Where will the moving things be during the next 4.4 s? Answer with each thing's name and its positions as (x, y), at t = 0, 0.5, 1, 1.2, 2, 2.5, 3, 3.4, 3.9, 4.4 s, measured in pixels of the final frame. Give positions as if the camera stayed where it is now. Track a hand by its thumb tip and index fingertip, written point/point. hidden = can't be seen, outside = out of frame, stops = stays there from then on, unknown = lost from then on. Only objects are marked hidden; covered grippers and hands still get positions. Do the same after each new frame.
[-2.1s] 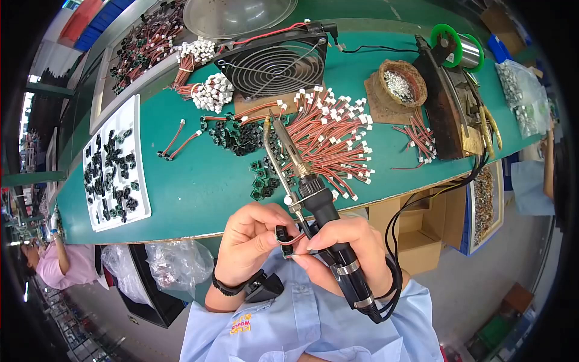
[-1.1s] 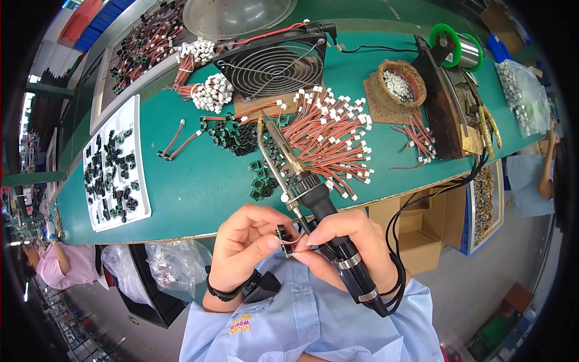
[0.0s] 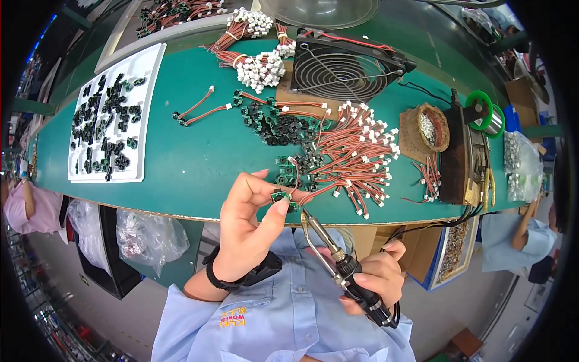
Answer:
black soldering iron with solder feed tube: (348, 270) (350, 269) (351, 267) (351, 268) (353, 266) (352, 267) (353, 270) (353, 272) (400, 221) (355, 176)
small green circuit board with red wires: (285, 200) (287, 202) (289, 202) (290, 202) (293, 204) (291, 205) (291, 205) (291, 205) (219, 154) (187, 157)
left hand: (286, 202)/(275, 192) (290, 205)/(276, 197) (293, 207)/(277, 201) stops

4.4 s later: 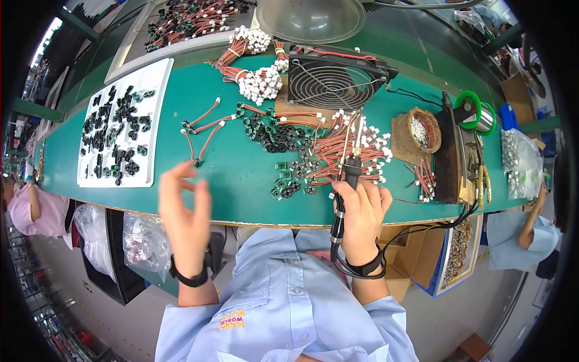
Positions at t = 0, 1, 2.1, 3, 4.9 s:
black soldering iron with solder feed tube: (349, 179) (340, 219) (337, 192) (356, 200) (345, 191)
small green circuit board: hidden (247, 225) (284, 220) (312, 224) (309, 221)
red wire lead with white connector: hidden hidden (300, 222) (327, 226) (327, 216)
left hand: (201, 182)/(193, 169) (245, 230)/(244, 218) (274, 217)/(290, 212) (302, 220)/(316, 213) (302, 220)/(311, 210)
right hand: (341, 198)/(339, 184) (304, 233)/(327, 223) (300, 229)/(322, 209) (321, 232)/(350, 215) (321, 225)/(340, 202)

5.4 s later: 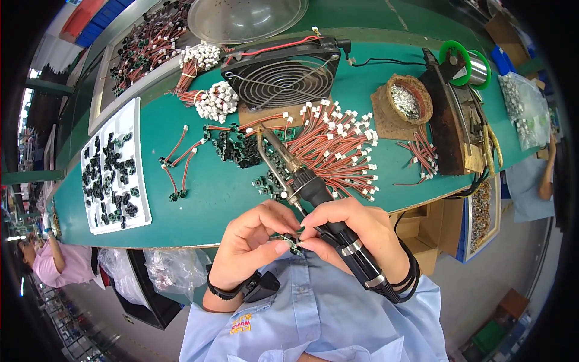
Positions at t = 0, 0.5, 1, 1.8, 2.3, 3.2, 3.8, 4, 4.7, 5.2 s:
black soldering iron with solder feed tube: (318, 197) (358, 219) (334, 255) (334, 255) (337, 258) (340, 260) (427, 187) (348, 254) (338, 254) (339, 254)
small green circuit board: (291, 243) (265, 212) (263, 207) (264, 208) (264, 211) (263, 212) (258, 215) (264, 213) (268, 210) (267, 210)
red wire lead with white connector: (301, 233) (282, 194) (282, 181) (284, 182) (284, 184) stops
left hand: (285, 244)/(286, 232) (264, 213)/(253, 209) (263, 208)/(252, 208) (265, 211)/(254, 210) (264, 213)/(253, 212) (263, 215)/(253, 215) (253, 212)/(246, 213) (261, 213)/(252, 214) (266, 214)/(257, 211) (268, 213)/(259, 212)
right hand: (304, 242)/(311, 218) (335, 264)/(362, 223) (329, 278)/(335, 259) (330, 278)/(332, 262) (331, 281)/(336, 265) (334, 284)/(342, 266) (409, 208)/(429, 184) (345, 274)/(356, 252) (335, 276)/(335, 265) (336, 276)/(336, 266)

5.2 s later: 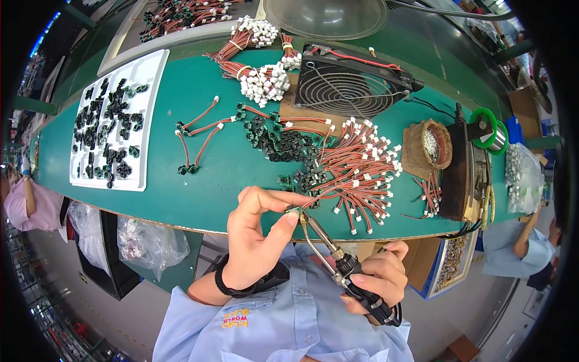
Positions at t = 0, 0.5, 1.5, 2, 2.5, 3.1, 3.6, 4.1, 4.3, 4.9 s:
black soldering iron with solder feed tube: (349, 268) (347, 270) (382, 209) (384, 201) (404, 223) (371, 232) (366, 223) (374, 220) (381, 220) (358, 223)
small green circuit board: (295, 211) (291, 210) (261, 213) (270, 214) (320, 255) (314, 261) (317, 257) (320, 252) (312, 240) (311, 238)
red wire lead with white connector: (323, 192) (322, 191) (294, 188) (299, 185) hidden hidden hidden hidden (339, 232) (322, 237)
red wire lead with white connector: hidden hidden hidden hidden (350, 244) (339, 248) (334, 249) (343, 247) (344, 250) (326, 258)
left hand: (294, 214)/(285, 212) (290, 212)/(282, 208) (254, 212)/(247, 209) (263, 218)/(253, 211) (312, 249)/(314, 237) (325, 252)/(322, 248) (314, 250)/(321, 246) (318, 254)/(324, 243) (311, 244)/(311, 220) (299, 233)/(313, 220)
right hand: (338, 288)/(348, 279) (336, 291)/(346, 280) (359, 215)/(371, 214) (359, 210)/(374, 205) (362, 241)/(389, 245) (337, 260)/(351, 254) (330, 250)/(356, 246) (334, 247)/(363, 244) (337, 249)/(372, 243) (317, 254)/(354, 253)

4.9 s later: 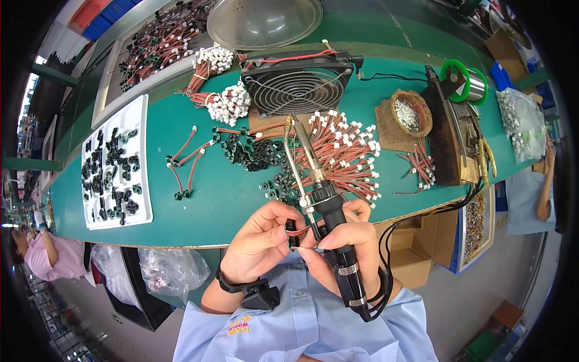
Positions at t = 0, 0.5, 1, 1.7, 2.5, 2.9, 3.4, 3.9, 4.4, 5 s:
black soldering iron with solder feed tube: (331, 210) (325, 212) (326, 212) (325, 210) (396, 206) (414, 199) (341, 261) stops
small green circuit board: (292, 233) (290, 235) (291, 234) (291, 234) (263, 212) (264, 206) (262, 206) (265, 208) stops
red wire lead with white connector: (303, 231) (299, 232) (301, 233) (300, 235) (273, 189) stops
red wire lead with white connector: (306, 249) (303, 251) (304, 250) (305, 247) (298, 201) (292, 190) stops
left hand: (279, 231)/(292, 216) (276, 229)/(289, 215) (277, 231)/(290, 215) (280, 234)/(289, 217) (260, 214)/(255, 205) (259, 206)/(254, 202) (260, 207)/(250, 202) unknown
right hand: (301, 247)/(328, 239) (299, 254)/(319, 246) (302, 252)/(321, 241) (305, 248)/(318, 234) (374, 222)/(396, 199) (393, 212)/(415, 188) (334, 286)/(337, 271) (335, 283)/(335, 269) stops

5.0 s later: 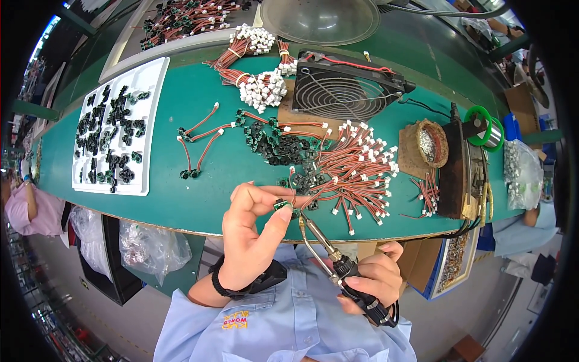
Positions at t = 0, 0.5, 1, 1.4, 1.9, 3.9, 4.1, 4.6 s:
black soldering iron with solder feed tube: (346, 270) (347, 270) (344, 275) (353, 279) (348, 277) (378, 221) (377, 219) (366, 216)
small green circuit board: (286, 207) (286, 209) (284, 207) (284, 207) (287, 210) (200, 150) stops
red wire lead with white connector: (292, 186) (293, 188) (294, 192) (292, 192) (296, 194) (211, 131) stops
red wire lead with white connector: (316, 194) (318, 196) (318, 197) (318, 197) (322, 202) (215, 141) stops
small green circuit board: hidden hidden hidden hidden hidden hidden (297, 211) (311, 242)
red wire lead with white connector: hidden hidden hidden hidden hidden (351, 225) (343, 232) (335, 246)
left hand: (285, 210)/(274, 207) (287, 210)/(275, 207) (284, 208)/(272, 206) (281, 208)/(271, 206) (286, 213)/(276, 208) (297, 210)/(289, 200) (296, 226)/(293, 214) (307, 241)/(313, 228)
right hand: (335, 290)/(344, 280) (335, 290)/(344, 280) (331, 295)/(338, 287) (337, 303)/(348, 291) (334, 302)/(343, 288) (349, 233)/(367, 227) (345, 236)/(367, 229) (333, 247)/(358, 234)

